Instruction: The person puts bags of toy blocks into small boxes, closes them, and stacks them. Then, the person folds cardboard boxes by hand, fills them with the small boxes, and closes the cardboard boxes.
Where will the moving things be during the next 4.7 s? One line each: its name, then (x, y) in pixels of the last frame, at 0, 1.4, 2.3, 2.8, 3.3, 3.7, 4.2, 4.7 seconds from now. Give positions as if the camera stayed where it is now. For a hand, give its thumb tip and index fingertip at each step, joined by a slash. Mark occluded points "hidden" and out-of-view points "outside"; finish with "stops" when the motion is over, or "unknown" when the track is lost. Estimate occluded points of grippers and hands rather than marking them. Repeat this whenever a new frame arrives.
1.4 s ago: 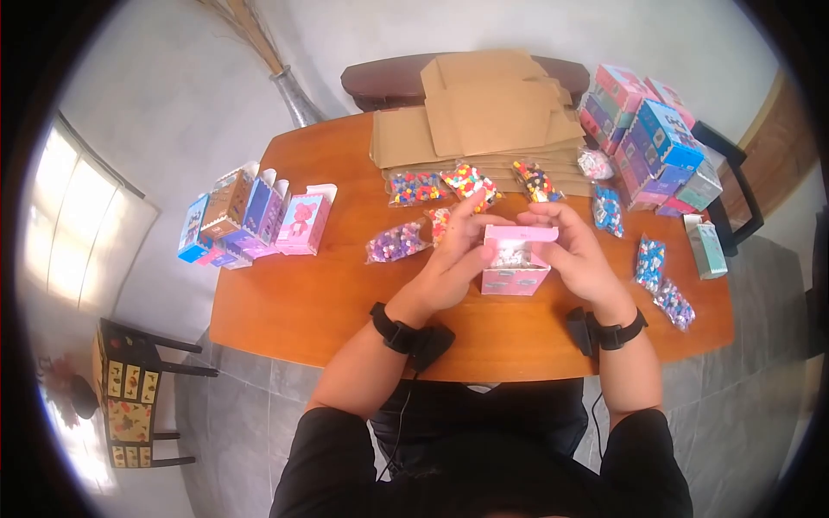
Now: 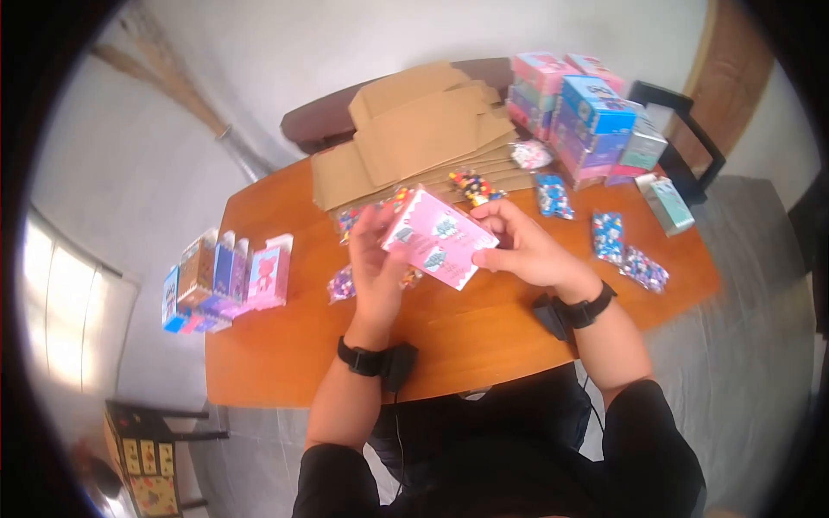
pink toy box: (439, 238) (647, 119) stops
pink toy box with bear picture: (268, 276) (268, 276) (275, 267) (427, 235) (451, 252) (462, 273) (477, 268) (455, 251)
left hand: (405, 247)/(383, 208) (408, 243)/(393, 219) (279, 258)/(250, 255) (447, 262)/(387, 202) (443, 273)/(422, 250) (446, 294)/(455, 265) (463, 302)/(451, 287) (447, 281)/(431, 250)
right hand: (474, 260)/(471, 212) (513, 173)/(501, 179) (473, 218)/(473, 226) (457, 247)/(434, 236) (472, 271)/(445, 237) (455, 277)/(446, 249) (477, 263)/(474, 234) (529, 190)/(533, 175)

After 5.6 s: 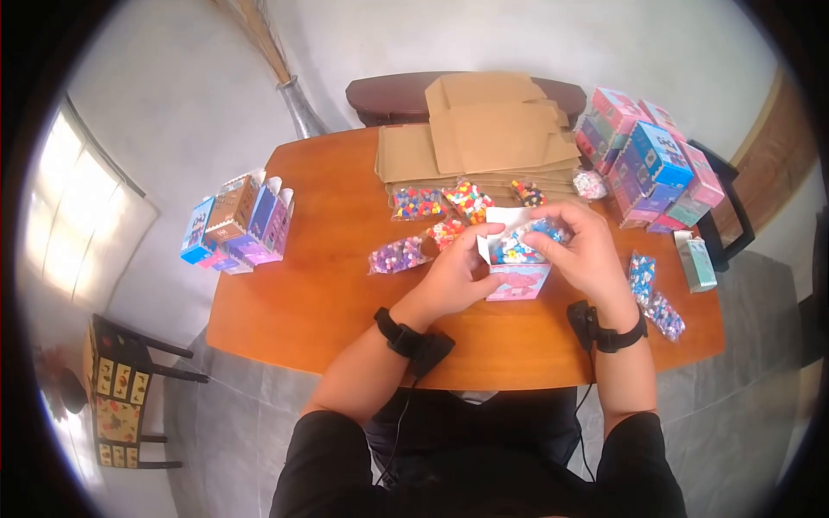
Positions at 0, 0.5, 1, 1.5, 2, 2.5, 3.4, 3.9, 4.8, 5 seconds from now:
pink toy box with bear picture: (517, 268) (509, 262) (513, 264) (512, 259) (537, 229) (683, 257) (647, 254) stops
bag of blue blocks: (526, 241) (504, 257) hidden hidden hidden hidden hidden hidden hidden hidden
brown toy box: (232, 208) (232, 208) (232, 208) (232, 208) (232, 208) (232, 208) (232, 208) (232, 208) (382, 141) (554, 204)
left hand: (501, 279)/(504, 227) (481, 253)/(479, 200) (489, 262)/(500, 239) (499, 265)/(507, 249) (477, 241)/(455, 195) (486, 250)/(479, 213) (483, 249)/(471, 211) (431, 217)/(401, 188) (377, 206)/(367, 169) (534, 266)/(546, 241)
right hand: (531, 239)/(538, 224) (531, 251)/(532, 211) (536, 261)/(532, 241) (535, 258)/(529, 245) (545, 252)/(549, 208) (693, 263)/(687, 261) (533, 233)/(525, 237) (536, 232)/(531, 238) (530, 244)/(514, 237) (564, 231)/(537, 209)

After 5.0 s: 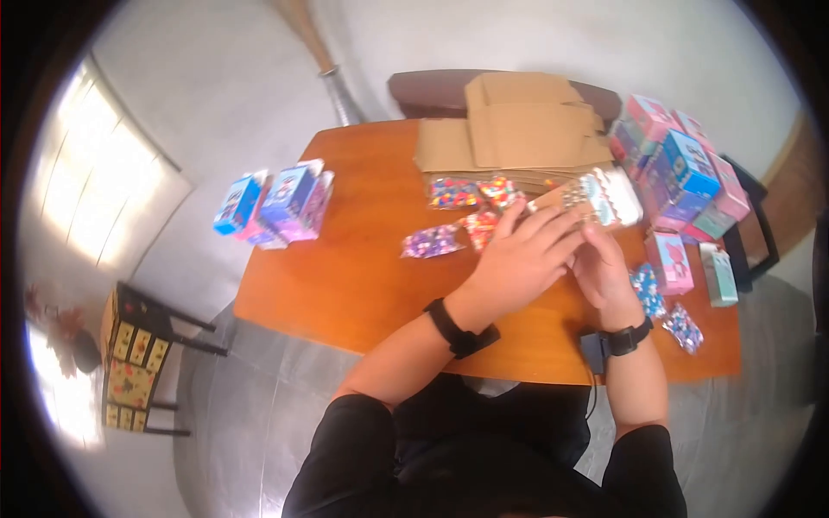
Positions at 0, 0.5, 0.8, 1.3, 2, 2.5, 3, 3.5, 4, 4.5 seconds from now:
brown toy box: (583, 202) (546, 243) (546, 245) (548, 246) (549, 247) (547, 259) (539, 248) stops
bag of blue blocks: (648, 290) (648, 290) (648, 290) (619, 253) (610, 197) (544, 223) (541, 234) (548, 247) hidden hidden
left hand: (561, 260)/(574, 236) (537, 258)/(532, 213) (532, 267)/(538, 234) (532, 266)/(526, 222) (537, 267)/(530, 217) (534, 269)/(528, 220) (530, 266)/(530, 207) (524, 240)/(521, 194) (530, 244)/(540, 222) (534, 249)/(537, 236)
right hand: (591, 227)/(567, 206) (599, 246)/(626, 226) (618, 267)/(649, 250) (617, 263)/(623, 233) (612, 208)/(633, 160) (548, 231)/(577, 192) (564, 231)/(579, 187) (548, 238)/(549, 204) (553, 235)/(549, 228) (550, 245)/(547, 226)

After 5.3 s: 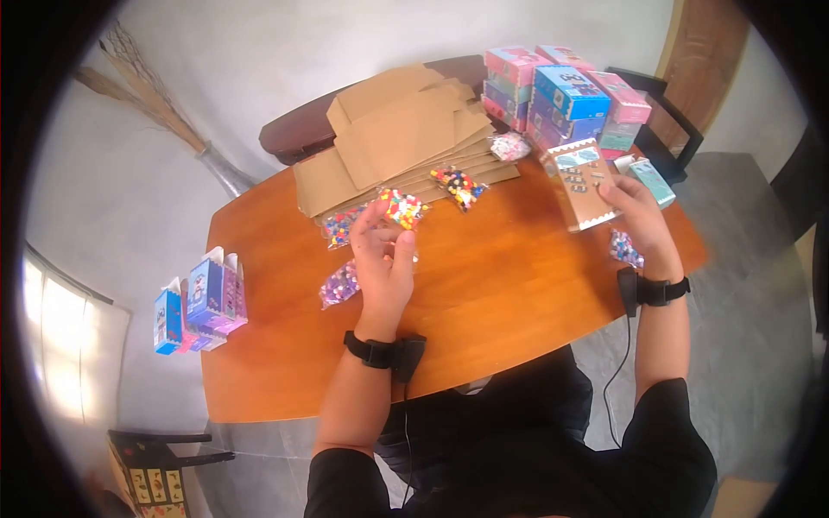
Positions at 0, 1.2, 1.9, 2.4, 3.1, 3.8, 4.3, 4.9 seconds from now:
bag of purple, blue and white blocks: (626, 249) (412, 270) (424, 291) (424, 291) (424, 291) (507, 163) (454, 231) (432, 260)
periwinkle blue toy box: (207, 291) (207, 291) (198, 302) (215, 247) (434, 249) (448, 257) (450, 259) (453, 263)
left hand: (406, 234)/(373, 203) (397, 233)/(370, 212) (223, 262)/(200, 262) (226, 243)/(184, 244) (430, 268)/(409, 240) (445, 280)/(412, 252) (448, 281)/(419, 246) (442, 269)/(411, 214)
right hand: (603, 184)/(592, 184) (454, 262)/(446, 229) (460, 222)/(457, 215) (457, 223)/(458, 218) (447, 274)/(431, 231) (550, 165)/(532, 148) (489, 219)/(492, 188) (457, 246)/(451, 196)

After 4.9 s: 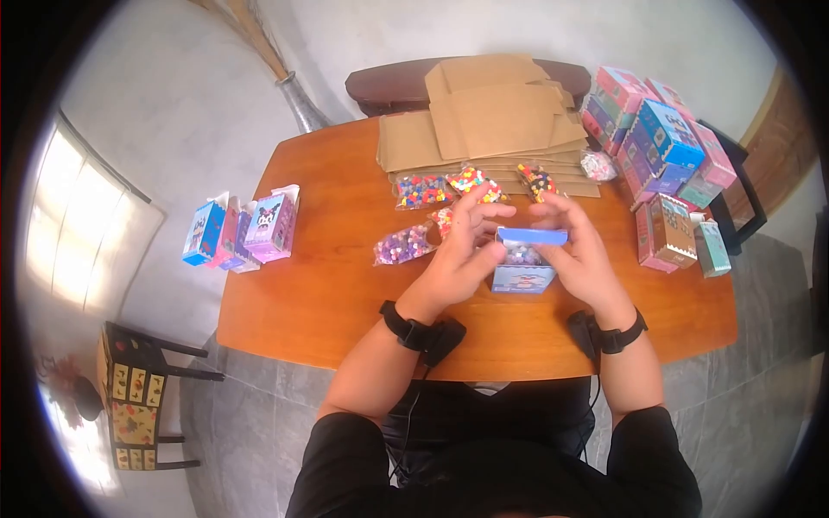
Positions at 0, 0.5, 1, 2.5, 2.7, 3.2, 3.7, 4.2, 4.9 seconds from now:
periwinkle blue toy box: (526, 262) (527, 264) (526, 264) (707, 223) (689, 225) stops
purple toy box with cartoon character: (271, 224) (271, 224) (271, 224) (271, 224) (271, 224) (271, 224) (271, 224) (271, 224) (368, 172)
left hand: (517, 264)/(502, 201) (501, 267)/(516, 244) (508, 258)/(518, 243) (472, 211)/(472, 205) (470, 211)/(471, 211) (474, 212)/(469, 211) (466, 211)/(462, 211) (377, 175)/(349, 166) (383, 187)/(329, 152)
right hand: (535, 246)/(543, 196) (535, 252)/(535, 247) (536, 246)/(536, 241) (722, 230)/(715, 225) (708, 230)/(701, 228) (701, 229)/(693, 226) (559, 196)/(548, 200) (545, 212)/(535, 218) (540, 213)/(529, 215)

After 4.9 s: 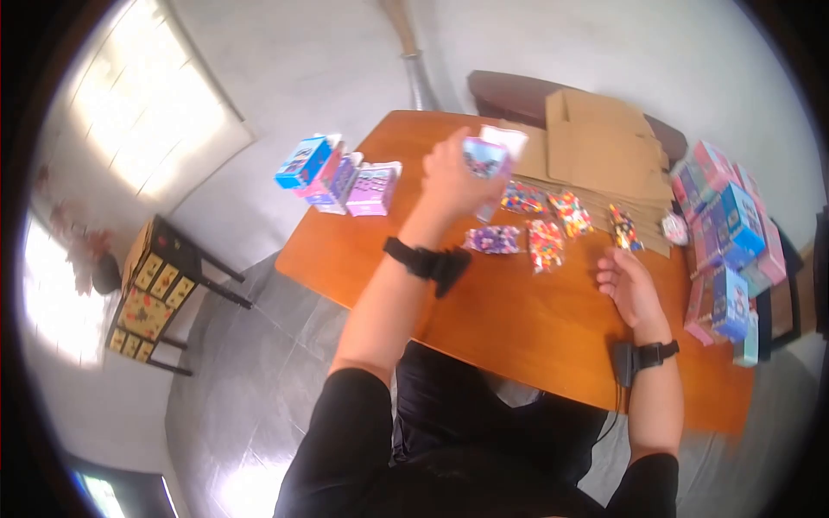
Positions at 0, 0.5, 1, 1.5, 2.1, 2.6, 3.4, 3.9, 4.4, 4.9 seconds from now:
purple toy box with cartoon character: (487, 163) (600, 271) (600, 277) (597, 274) (602, 274) (602, 281) stops
bag of white and pink blocks: (675, 229) (675, 229) (675, 229) (669, 226) (665, 229) (627, 259) (602, 271) hidden hidden hidden
left hand: (500, 181)/(459, 133) (593, 277)/(598, 232) (584, 291)/(592, 260) (584, 285)/(583, 243) (583, 284)/(591, 239) (585, 285)/(594, 240) (589, 258)/(599, 222) (589, 271)/(602, 259) (593, 275)/(604, 263) (592, 277)/(597, 267)
right hand: (620, 251)/(610, 250) (607, 282)/(609, 244) (633, 271)/(633, 246) (664, 239)/(680, 219) (707, 234)/(702, 226) (654, 252)/(651, 246) (621, 271)/(634, 233) (616, 287)/(618, 270) (619, 284)/(618, 275) (616, 294)/(615, 276)

